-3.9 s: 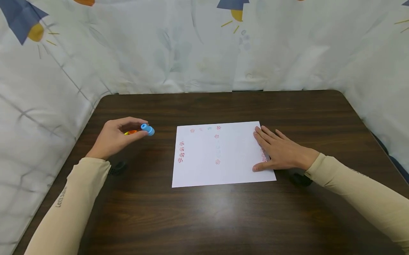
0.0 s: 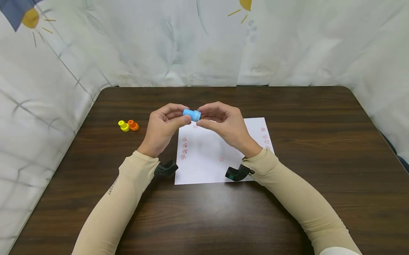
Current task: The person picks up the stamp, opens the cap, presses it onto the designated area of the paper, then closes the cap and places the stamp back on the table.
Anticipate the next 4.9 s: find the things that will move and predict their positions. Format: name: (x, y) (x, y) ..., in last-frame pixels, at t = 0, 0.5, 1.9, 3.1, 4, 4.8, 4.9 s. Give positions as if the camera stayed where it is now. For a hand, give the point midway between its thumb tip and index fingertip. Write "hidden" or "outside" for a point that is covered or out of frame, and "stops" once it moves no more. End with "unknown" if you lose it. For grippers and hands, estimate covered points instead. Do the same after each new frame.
blue stamp cap: (197, 116) (198, 116) (198, 116) (199, 115) (200, 115) (203, 111) (205, 109)
right hand: (193, 117) (193, 117) (193, 118) (193, 117) (194, 116) (199, 111) (200, 110)

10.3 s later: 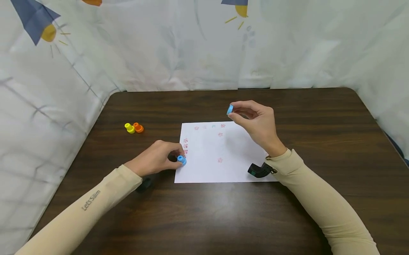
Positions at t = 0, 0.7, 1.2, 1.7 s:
blue stamp: (181, 159) (181, 159) (180, 148) (186, 133)
left hand: (176, 164) (176, 163) (173, 151) (179, 135)

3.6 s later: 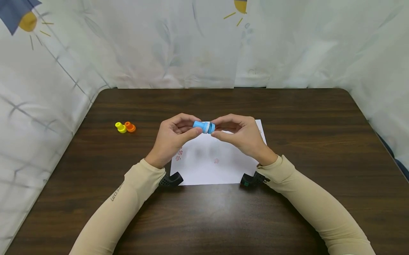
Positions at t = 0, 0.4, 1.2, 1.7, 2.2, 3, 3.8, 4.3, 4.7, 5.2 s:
blue stamp: (202, 126) (203, 127) (203, 128) (203, 128) (203, 128) (198, 130) (166, 131) (142, 133) (128, 137) (118, 135)
blue stamp cap: (212, 128) (211, 131) (211, 130) (211, 131) (211, 131) (205, 133) (172, 134) (148, 135) (134, 139) (124, 138)
left hand: (194, 126) (196, 128) (196, 129) (196, 129) (196, 129) (192, 132) (158, 132) (133, 133) (119, 138) (109, 136)
right hand: (206, 130) (206, 131) (206, 131) (205, 131) (205, 132) (202, 135) (225, 126) (239, 134) (246, 141) unknown

